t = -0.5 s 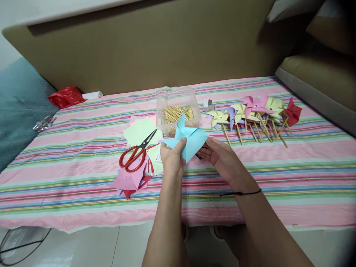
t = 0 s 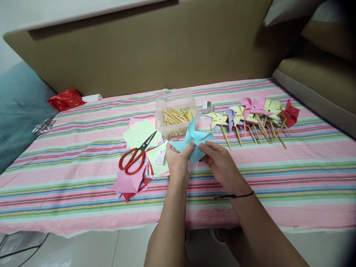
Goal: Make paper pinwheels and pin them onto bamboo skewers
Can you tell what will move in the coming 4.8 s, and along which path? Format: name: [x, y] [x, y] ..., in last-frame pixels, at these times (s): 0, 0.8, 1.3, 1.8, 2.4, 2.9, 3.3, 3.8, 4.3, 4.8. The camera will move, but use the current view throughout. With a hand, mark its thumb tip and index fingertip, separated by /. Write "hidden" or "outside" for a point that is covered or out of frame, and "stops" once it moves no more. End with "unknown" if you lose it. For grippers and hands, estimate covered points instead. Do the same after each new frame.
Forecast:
light blue paper pinwheel: [195, 142] [198, 143] [200, 142] [200, 151] [199, 152] [185, 142] [185, 141] [192, 140] [196, 141] [199, 140]
left hand: [196, 141]/[179, 140] [201, 141]/[181, 140] [202, 143]/[183, 136] [202, 150]/[186, 139] [201, 150]/[184, 141] [187, 141]/[174, 140] [186, 139]/[172, 138] [193, 140]/[176, 139] [196, 141]/[178, 139] [201, 140]/[180, 137]
right hand: [199, 144]/[198, 144] [202, 142]/[208, 152] [203, 140]/[207, 147] [200, 149]/[209, 155] [199, 151]/[204, 155] [206, 143]/[200, 143] [196, 146]/[191, 145] [197, 143]/[198, 144] [199, 142]/[200, 143] [201, 142]/[204, 145]

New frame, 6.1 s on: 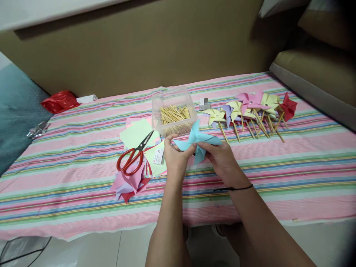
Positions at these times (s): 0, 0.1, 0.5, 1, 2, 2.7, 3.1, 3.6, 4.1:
light blue paper pinwheel: [197, 142] [198, 143] [197, 149] [194, 145] [172, 142] [173, 141] [177, 140] [185, 141] [190, 141]
metal thumbtack: hidden hidden hidden hidden hidden hidden [206, 142] [205, 141] [195, 143]
left hand: [198, 142]/[179, 137] [199, 143]/[182, 136] [198, 148]/[181, 137] [195, 144]/[177, 137] [173, 141]/[156, 138] [172, 140]/[156, 138] [176, 140]/[159, 138] [185, 139]/[166, 138] [193, 142]/[173, 138]
right hand: [198, 142]/[202, 143] [199, 143]/[203, 143] [196, 149]/[199, 149] [195, 144]/[202, 135] [204, 143]/[205, 144] [200, 149]/[198, 155] [211, 142]/[213, 144] [205, 139]/[207, 139] [197, 143]/[196, 143]

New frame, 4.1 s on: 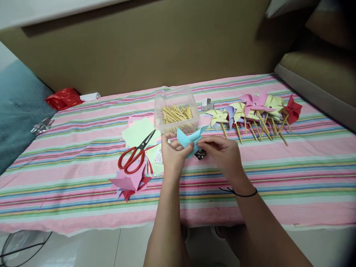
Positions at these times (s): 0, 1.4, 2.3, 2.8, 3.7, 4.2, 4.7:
light blue paper pinwheel: [192, 142] [193, 141] [195, 142] [197, 145] [197, 149] stops
left hand: [195, 143]/[175, 138] [198, 143]/[177, 137] [198, 145]/[177, 136] [198, 146]/[177, 137] [199, 149]/[180, 137] [199, 150]/[181, 138] [199, 147]/[179, 136]
right hand: [199, 144]/[198, 143] [200, 143]/[198, 145] [199, 145]/[201, 144] [200, 146]/[213, 129] [200, 148]/[213, 128] [199, 149]/[213, 129] [200, 147]/[213, 126]

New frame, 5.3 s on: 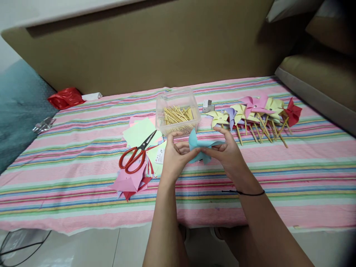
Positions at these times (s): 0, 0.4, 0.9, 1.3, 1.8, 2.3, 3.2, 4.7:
light blue paper pinwheel: [200, 149] [193, 145] [191, 146] [191, 148] [150, 139] [142, 143] [164, 144] [187, 154]
bamboo skewer: hidden hidden hidden hidden hidden hidden [181, 142] [196, 150]
left hand: [202, 149]/[183, 136] [194, 144]/[177, 137] [194, 147]/[177, 137] [192, 147]/[176, 138] [148, 140]/[139, 140] [138, 144]/[133, 141] [161, 144]/[152, 134] [184, 147]/[172, 131]
right hand: [200, 148]/[212, 129] [200, 147]/[207, 131] [197, 148]/[206, 131] [195, 148]/[205, 131] [195, 128]/[198, 126] [171, 124]/[170, 123] [185, 148]/[185, 151] [207, 156]/[198, 150]

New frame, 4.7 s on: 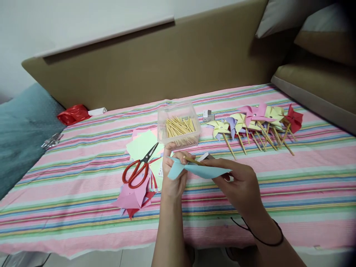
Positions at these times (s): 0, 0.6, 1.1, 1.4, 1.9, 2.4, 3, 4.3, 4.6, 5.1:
light blue paper pinwheel: [190, 169] [189, 174] [188, 175] [189, 173] [190, 173] [188, 172] [185, 181] [184, 142] [184, 146] [186, 146]
bamboo skewer: [199, 165] [201, 168] [200, 168] [201, 167] [202, 167] [201, 168] [198, 174] [197, 161] [198, 163] [200, 162]
left hand: [187, 163]/[174, 146] [183, 163]/[174, 149] [182, 163]/[173, 151] [183, 162]/[171, 152] [186, 161]/[171, 153] [184, 162]/[170, 155] [180, 163]/[170, 151] [170, 145]/[163, 147] [178, 149]/[170, 149] [187, 152]/[182, 153]
right hand: [211, 170]/[201, 165] [212, 176]/[200, 165] [211, 173]/[200, 165] [214, 174]/[202, 166] [211, 172]/[201, 165] [211, 172]/[199, 166] [207, 176]/[197, 170] [203, 175]/[202, 176] [206, 175]/[205, 177] [208, 175]/[206, 175]

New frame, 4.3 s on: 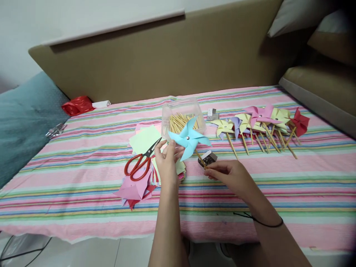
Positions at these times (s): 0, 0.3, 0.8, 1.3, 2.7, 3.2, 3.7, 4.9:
light blue paper pinwheel: [188, 138] [188, 142] [189, 141] [191, 141] hidden [291, 113] [294, 121] [294, 121]
metal thumbtack: [188, 138] [188, 142] [189, 141] [191, 141] hidden [291, 112] [294, 120] [294, 120]
bamboo skewer: [199, 157] [201, 160] [202, 158] [204, 158] hidden [299, 132] [290, 138] [290, 138]
small white cardboard box: hidden hidden hidden hidden [165, 165] [165, 165] [165, 165] [146, 162]
pale green paper square: [179, 167] [179, 167] [179, 167] [179, 167] [179, 167] [179, 167] [179, 167] [167, 166]
left hand: [174, 140]/[167, 142] [181, 144]/[173, 144] [190, 148]/[185, 149] [191, 147]/[189, 150] [193, 144]/[189, 146] [181, 145]/[177, 147] [164, 157]/[157, 153] [150, 157]/[149, 160]

